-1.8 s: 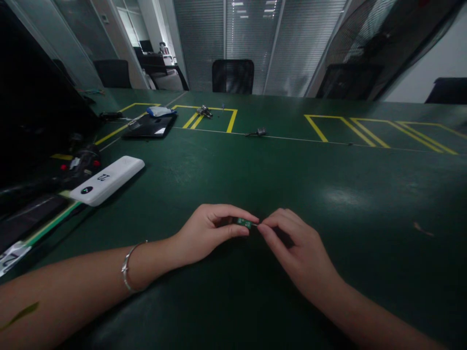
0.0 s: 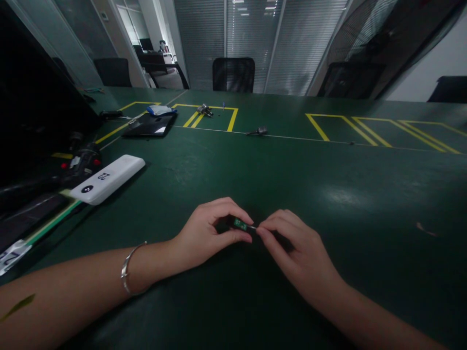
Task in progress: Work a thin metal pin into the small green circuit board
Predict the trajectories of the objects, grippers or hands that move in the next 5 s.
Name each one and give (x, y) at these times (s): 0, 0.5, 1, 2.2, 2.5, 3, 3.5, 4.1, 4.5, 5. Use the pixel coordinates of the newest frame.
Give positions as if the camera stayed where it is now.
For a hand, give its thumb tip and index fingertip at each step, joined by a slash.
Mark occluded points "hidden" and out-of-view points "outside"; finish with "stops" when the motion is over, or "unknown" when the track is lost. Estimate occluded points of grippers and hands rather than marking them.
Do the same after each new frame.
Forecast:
small screwdriver with thin metal pin tip: (255, 228) (256, 227) (261, 221) (256, 245) (268, 246) (267, 250) (263, 254) (280, 257) (279, 256) (276, 255)
small green circuit board: (241, 225) (244, 225) (241, 220) hidden hidden hidden (253, 238) (257, 232) (257, 230) (253, 230)
left hand: (253, 241)/(254, 225) (250, 234)/(257, 221) (247, 227)/(254, 220) (261, 276)/(241, 239) (250, 250)/(251, 228) (246, 240)/(253, 218) (244, 231)/(251, 207) (252, 248)/(259, 218) (253, 247)/(260, 219) (254, 239)/(258, 223)
right hand: (261, 230)/(257, 240) (262, 228)/(259, 238) (268, 225)/(264, 236) (261, 248)/(247, 243) (261, 239)/(251, 232) (262, 243)/(252, 233) (258, 248)/(253, 239) (262, 240)/(257, 230) (262, 238)/(256, 228) (260, 242)/(251, 231)

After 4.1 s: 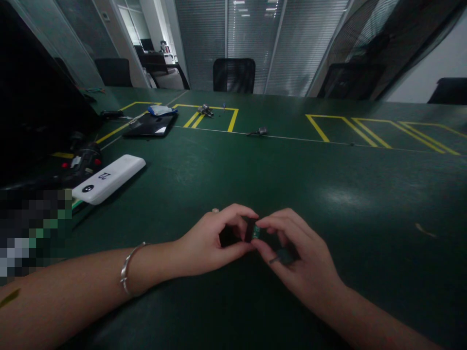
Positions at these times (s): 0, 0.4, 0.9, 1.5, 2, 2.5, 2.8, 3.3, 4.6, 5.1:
small screwdriver with thin metal pin tip: (280, 258) (279, 257) (276, 256) (282, 253) (282, 243) (258, 225) (259, 224) (258, 227) stops
small green circuit board: (257, 232) (257, 231) (253, 231) (247, 226) (242, 224) (247, 221) (246, 222) (246, 225) (248, 222) (255, 229)
small black plastic casing: (250, 230) (250, 229) (248, 223) (252, 230) (254, 231) (249, 221) (244, 220) (245, 223) (247, 221) (252, 224)
left hand: (252, 249)/(259, 219) (253, 248)/(260, 220) (254, 240)/(258, 224) (248, 236)/(253, 221) (246, 232)/(253, 219) (246, 222)/(256, 217) (249, 231)/(258, 217) (251, 236)/(258, 223) (248, 228)/(259, 217) (250, 240)/(261, 213)
right hand: (262, 241)/(257, 230) (262, 239)/(256, 229) (260, 243)/(252, 232) (260, 241)/(254, 228) (259, 240)/(257, 225) (263, 230)/(257, 239) (264, 229)/(258, 235) (262, 230)/(256, 236) (264, 232)/(256, 239) (263, 232)/(257, 243)

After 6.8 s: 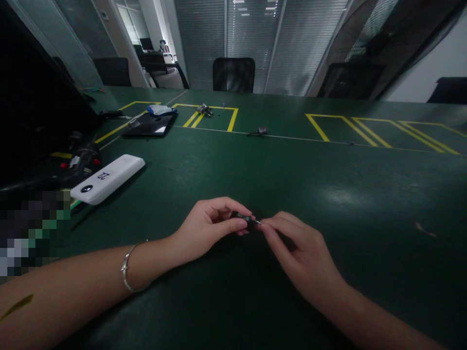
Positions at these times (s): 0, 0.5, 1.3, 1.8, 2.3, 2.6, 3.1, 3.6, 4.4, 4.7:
small screwdriver with thin metal pin tip: (259, 223) (259, 221) (257, 231) (257, 239) (263, 229) (262, 227) (282, 232) (277, 243) (268, 246) (269, 253)
small green circuit board: (247, 220) hidden hidden hidden hidden hidden (262, 220) (258, 228) (258, 230) (252, 230)
small black plastic casing: (244, 220) hidden hidden (241, 241) (243, 222) (244, 218) (250, 222) (250, 227) stops
left hand: (249, 226)/(253, 215) (251, 250)/(256, 249) (262, 278)/(242, 235) (251, 256)/(244, 237) (246, 236)/(249, 214) (246, 232)/(253, 206) (250, 238)/(252, 213) (250, 247)/(261, 215) (250, 247)/(261, 216) (254, 241)/(263, 216)
right hand: (266, 227)/(257, 235) (265, 226)/(258, 235) (262, 239)/(248, 232) (257, 242)/(247, 235) (263, 232)/(256, 228) (262, 234)/(256, 226) (266, 227)/(261, 220) (263, 235)/(257, 224) (264, 238)/(256, 227) (262, 240)/(253, 231)

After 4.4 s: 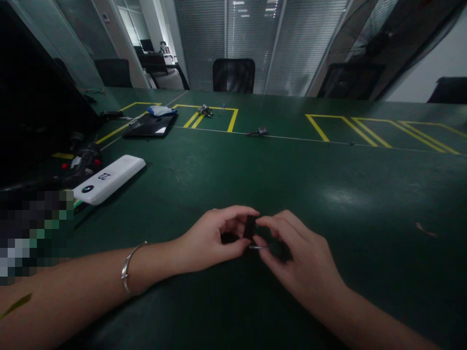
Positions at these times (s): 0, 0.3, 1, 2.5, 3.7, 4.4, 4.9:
small screwdriver with thin metal pin tip: (269, 247) (270, 254) (283, 245) (256, 224) (258, 226) (253, 232) (258, 225)
small green circuit board: (258, 230) (253, 231) (246, 228) (244, 223) (246, 224) (245, 220) (251, 228)
small black plastic casing: (250, 227) (249, 226) (251, 229) (242, 221) (245, 223) (244, 219) (248, 225)
left hand: (251, 248)/(262, 217) (254, 241)/(264, 217) (248, 238)/(259, 220) (249, 232)/(259, 220) (251, 233)/(261, 222) (249, 229)/(259, 216) (245, 228)/(262, 219)
right hand: (265, 239)/(256, 227) (263, 241)/(254, 232) (262, 234)/(257, 225) (262, 227)/(258, 235) (262, 229)/(256, 237) (258, 235)/(251, 244) (262, 228)/(256, 237)

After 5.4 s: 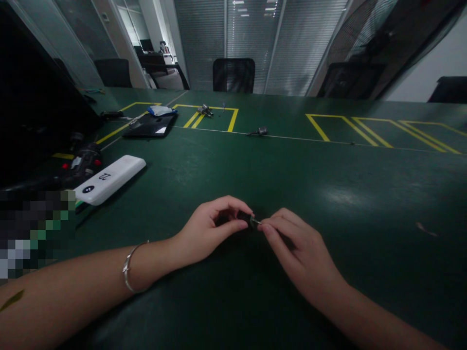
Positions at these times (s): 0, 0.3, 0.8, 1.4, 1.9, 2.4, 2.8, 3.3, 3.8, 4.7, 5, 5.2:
small screwdriver with thin metal pin tip: (258, 223) (259, 222) (258, 220) (259, 226) (260, 224) (264, 219) (262, 218) (260, 216) (258, 234) (289, 238) (287, 244) (283, 244)
small green circuit board: (252, 221) (250, 217) (249, 217) (253, 223) (253, 221) (249, 225) (251, 228) (254, 232) (256, 229) (260, 222) (257, 226) (256, 227)
small black plastic casing: (246, 219) (242, 214) (242, 213) (248, 222) (248, 221) (245, 224) (248, 246) hidden hidden (251, 225) stops
left hand: (247, 225)/(252, 215) (244, 222)/(251, 209) (246, 223)/(252, 213) (250, 229)/(252, 219) (251, 230)/(253, 217) (247, 228)/(251, 221) (251, 241)/(255, 240) (263, 274)/(255, 232) (262, 269)/(247, 236) (250, 244)/(262, 216) stops
right hand: (266, 226)/(259, 237) (265, 226)/(260, 235) (267, 226)/(260, 233) (264, 228)/(258, 238) (266, 227)/(259, 239) (271, 226)/(263, 237) (268, 224)/(262, 236) (266, 225)/(259, 232) (265, 242)/(251, 232) (265, 230)/(260, 220) (263, 233)/(257, 223) (261, 235)/(255, 225)

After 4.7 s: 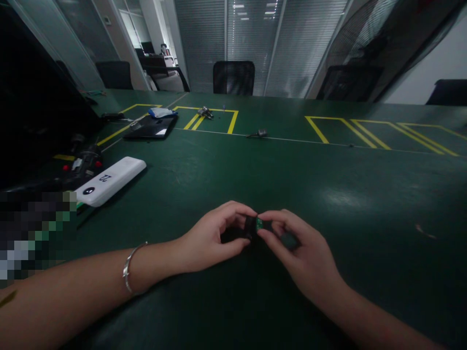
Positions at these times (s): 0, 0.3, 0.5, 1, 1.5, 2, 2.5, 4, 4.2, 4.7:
small screwdriver with thin metal pin tip: (287, 239) (285, 245) (281, 245) (279, 248) (270, 251) (282, 246) (268, 225) (255, 226) stops
small green circuit board: (259, 224) (256, 228) (255, 228) (254, 230) (244, 228) (244, 223) (246, 214) (245, 226) stops
small black plastic casing: (250, 227) (248, 226) (248, 228) (248, 230) (241, 227) (251, 226) (250, 213) (242, 225) stops
left hand: (249, 245)/(261, 217) (251, 245)/(258, 216) (250, 246)/(259, 220) (252, 246)/(258, 221) (245, 236)/(252, 226) (244, 231)/(255, 216) (242, 218)/(257, 205) (250, 234)/(259, 224) (250, 233)/(258, 224) (252, 236)/(262, 226)
right hand: (263, 231)/(259, 222) (262, 234)/(256, 225) (260, 236)/(254, 227) (258, 240)/(252, 231) (253, 243)/(241, 230) (259, 235)/(254, 222) (268, 230)/(257, 221) (260, 229)/(257, 238) stops

